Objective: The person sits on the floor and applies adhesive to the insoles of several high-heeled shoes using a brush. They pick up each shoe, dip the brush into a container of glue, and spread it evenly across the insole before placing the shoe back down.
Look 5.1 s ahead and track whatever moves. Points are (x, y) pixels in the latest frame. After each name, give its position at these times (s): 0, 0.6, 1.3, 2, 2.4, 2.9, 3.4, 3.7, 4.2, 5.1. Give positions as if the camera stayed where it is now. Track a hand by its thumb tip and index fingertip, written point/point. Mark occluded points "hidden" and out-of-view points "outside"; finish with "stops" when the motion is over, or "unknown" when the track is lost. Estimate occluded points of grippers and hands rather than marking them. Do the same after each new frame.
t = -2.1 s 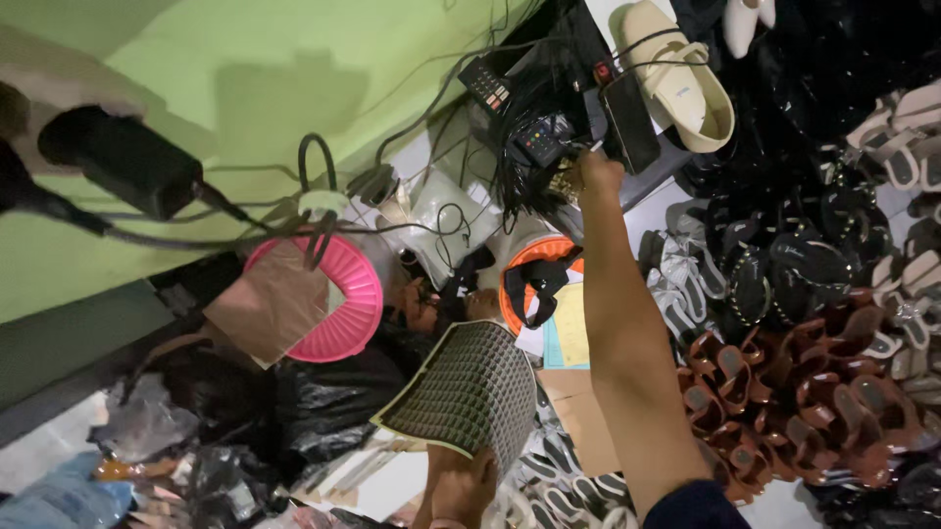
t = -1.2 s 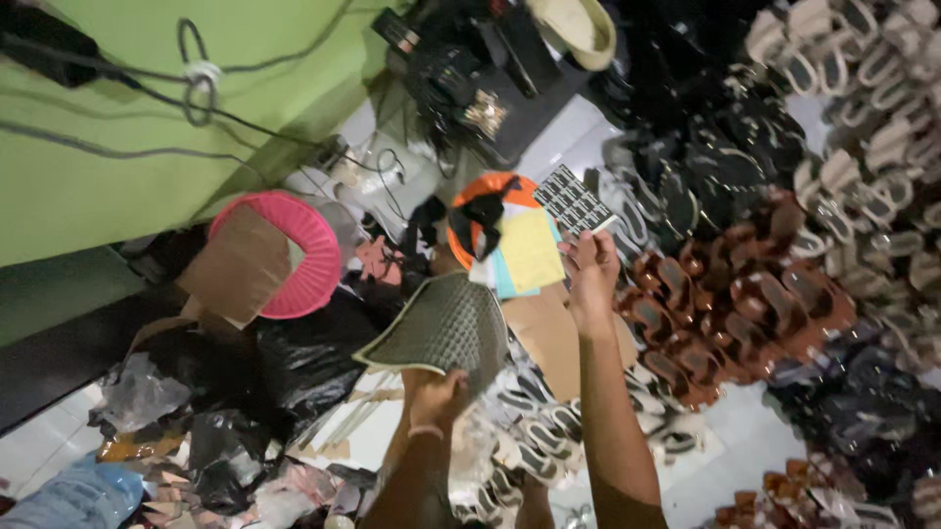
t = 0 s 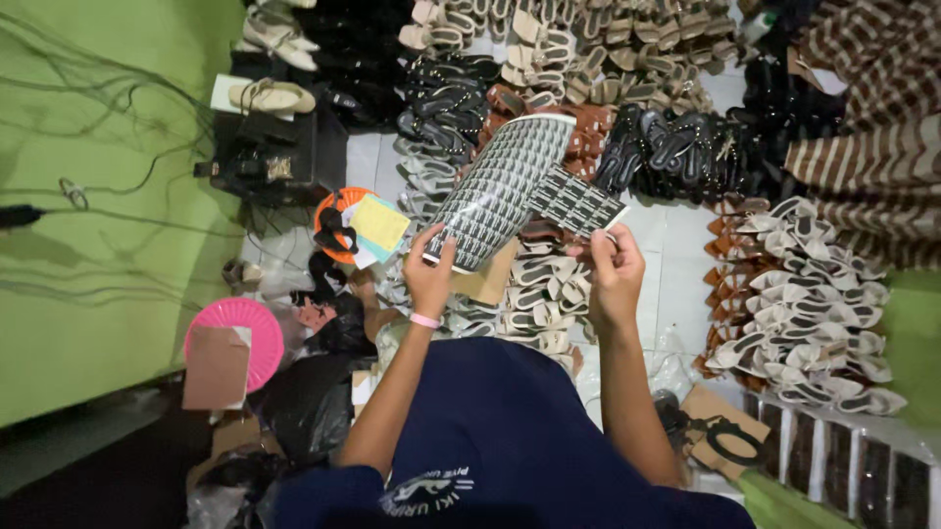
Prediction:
large black-and-white label sheet: (497, 188) (519, 183) (557, 232) (550, 247) (553, 250) (638, 299) (796, 508) outside outside outside
small black-and-white label sheet: (576, 204) (623, 219) (598, 282) (608, 279) (616, 292) (661, 378) outside outside outside outside
left hand: (454, 229)/(444, 213) (461, 217)/(449, 198) (518, 246)/(507, 225) (507, 242)/(495, 226) (510, 249)/(499, 231) (609, 294)/(608, 266) (745, 475)/(755, 450) outside outside outside
right hand: (599, 235)/(597, 231) (638, 249)/(635, 250) (620, 260)/(608, 257) (625, 260)/(619, 254) (636, 271)/(625, 269) (699, 362)/(698, 361) outside outside outside outside

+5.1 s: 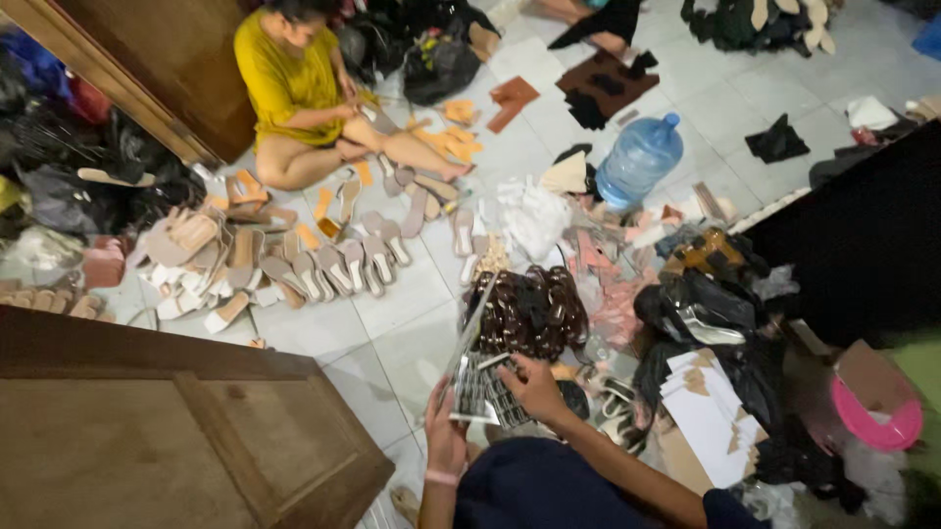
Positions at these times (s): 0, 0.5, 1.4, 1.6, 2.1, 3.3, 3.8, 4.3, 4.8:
large black-and-white label sheet: (468, 360) (436, 306) (286, 248) (275, 235) (229, 244) (53, 329) outside outside outside
small black-and-white label sheet: (503, 391) (451, 291) (321, 228) (293, 225) (219, 210) outside outside outside outside
left hand: (446, 384)/(448, 368) (425, 293)/(410, 282) (289, 237)/(285, 237) (291, 220)/(280, 215) (208, 221)/(185, 222) (31, 341)/(39, 343) outside (12, 398)/(17, 407) (42, 390)/(51, 398)
right hand: (491, 363)/(499, 352) (453, 255)/(456, 259) (303, 222)/(301, 213) (304, 233)/(280, 212) (222, 189)/(221, 168) outside outside outside outside

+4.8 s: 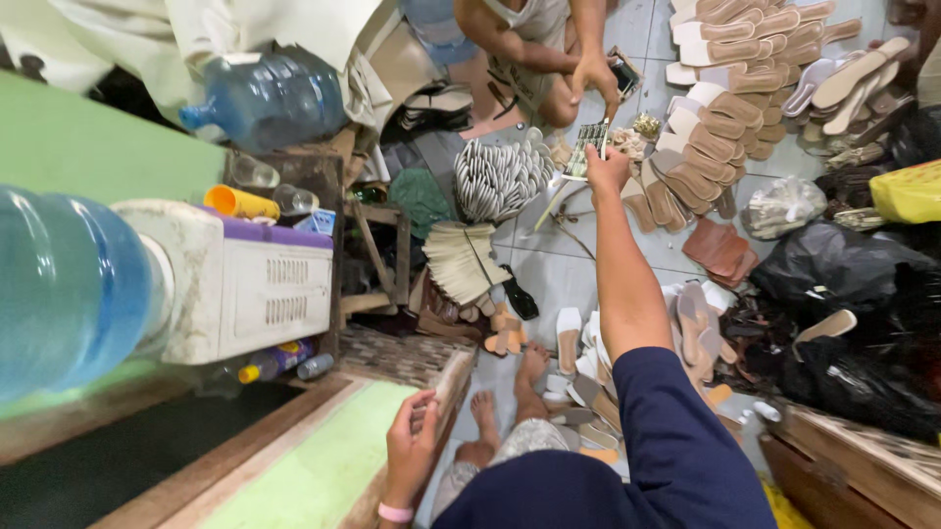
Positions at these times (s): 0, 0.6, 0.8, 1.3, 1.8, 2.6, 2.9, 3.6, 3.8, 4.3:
large black-and-white label sheet: (566, 184) (599, 129) (599, 129) hidden hidden hidden hidden hidden hidden hidden
left hand: (434, 406)/(433, 393) (430, 406)/(430, 394) (446, 396)/(449, 386) outside outside outside outside outside outside outside
right hand: (585, 135)/(587, 143) (600, 141)/(612, 145) (560, 322)/(571, 318) outside outside outside outside outside outside outside

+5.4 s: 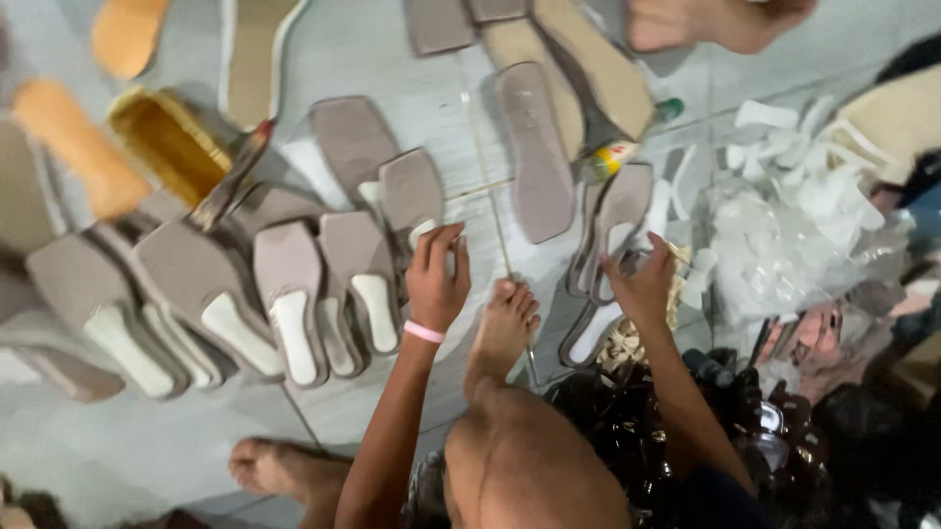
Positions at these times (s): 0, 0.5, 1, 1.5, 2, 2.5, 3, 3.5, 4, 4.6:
taupe insole with white pad: (619, 223) (617, 215) (639, 284) (632, 283) (731, 273) (486, 311) (373, 328) (392, 340) (362, 342) (350, 350)
stack of taupe padded insoles: (591, 250) (585, 233) (617, 267) (609, 252) (702, 234) (431, 328) (506, 266) (583, 268) (582, 276) (582, 276)
left hand: (463, 241)/(460, 227) (539, 253)/(545, 236) (508, 262)/(509, 244) (338, 384)/(327, 376) (401, 396)/(391, 371) (509, 344)/(488, 276) (407, 321)/(415, 297) (416, 340)/(412, 312) (389, 338)/(376, 304) (375, 344)/(377, 319)
right hand: (596, 253)/(653, 226) (559, 248)/(632, 222) (578, 291)/(654, 289) (582, 274)/(662, 273) (643, 256)/(733, 250) (468, 355)/(496, 254) (491, 274)/(489, 222) (509, 188)/(527, 172) (494, 176)/(512, 161) (491, 197)/(507, 180)

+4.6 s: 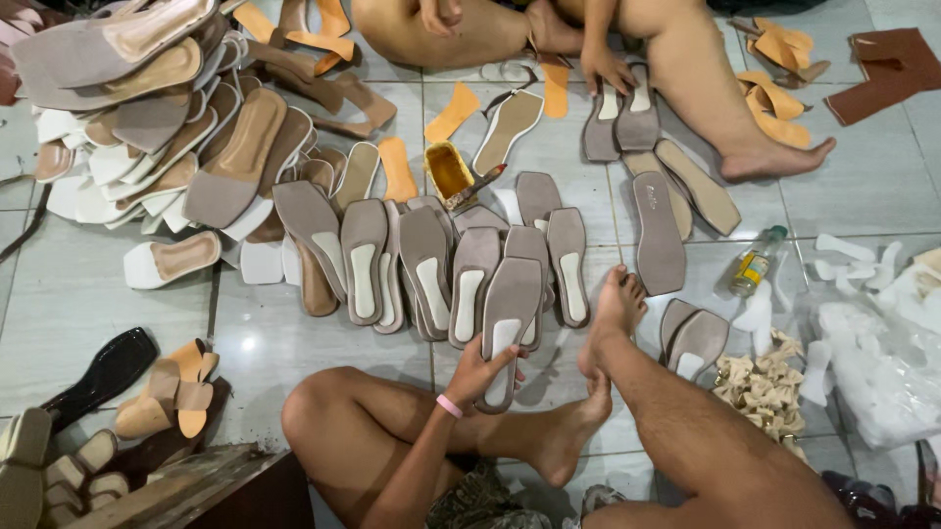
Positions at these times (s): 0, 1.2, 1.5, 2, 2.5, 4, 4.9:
taupe insole with white pad: (507, 326) (492, 317) (485, 313) (472, 302) (379, 234) (389, 235) (387, 238)
red-tipped glue brush: (475, 185) (475, 185) (475, 185) (475, 185) (475, 185) (466, 216) (462, 147)
left hand: (515, 347)/(515, 337) (502, 337)/(502, 327) (497, 337)/(500, 335) (478, 329)/(479, 322) (391, 257)/(396, 250) (400, 252)/(405, 246) (392, 252)/(396, 241)
right hand: (617, 269)/(626, 272) (619, 272)/(624, 273) (619, 267)/(625, 266) (623, 265)/(630, 271) (621, 275)/(630, 280) (491, 229)/(490, 219) (474, 158)/(479, 148)

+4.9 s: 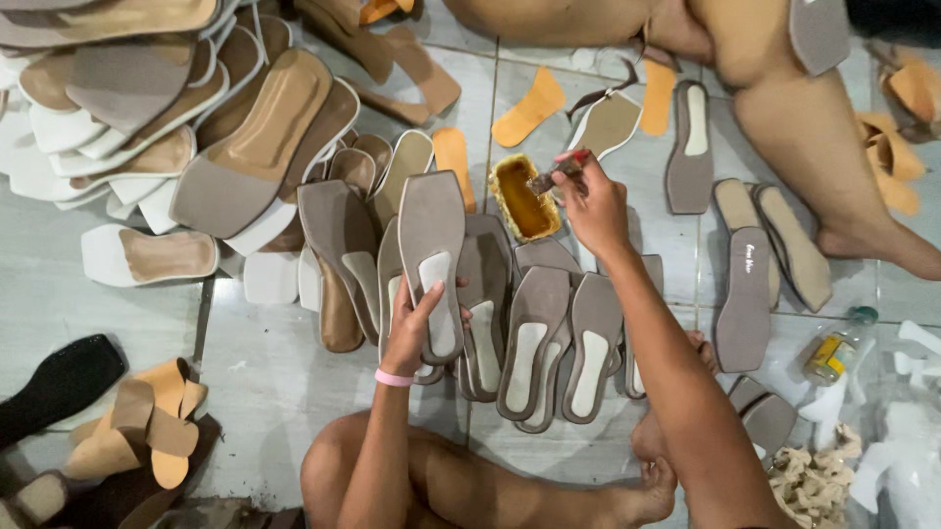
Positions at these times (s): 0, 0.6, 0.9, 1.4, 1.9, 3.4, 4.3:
taupe insole with white pad: (432, 262) (439, 264) (441, 265) (441, 263) (450, 262) (481, 278) (470, 277)
red-tipped glue brush: (559, 172) (533, 180) (566, 166) (600, 155) (696, 220) (521, 279) (546, 281)
left hand: (439, 284)/(441, 264) (446, 291)/(444, 266) (447, 290)/(446, 266) (443, 288)/(446, 265) (411, 280)/(471, 273) (419, 293)/(461, 256) (411, 295)/(450, 253)
right hand: (557, 176)/(563, 162) (532, 179)/(536, 169) (561, 169)/(566, 156) (596, 160)/(599, 148) (710, 234)/(718, 215) (520, 281)/(531, 268) (545, 286)/(556, 268)

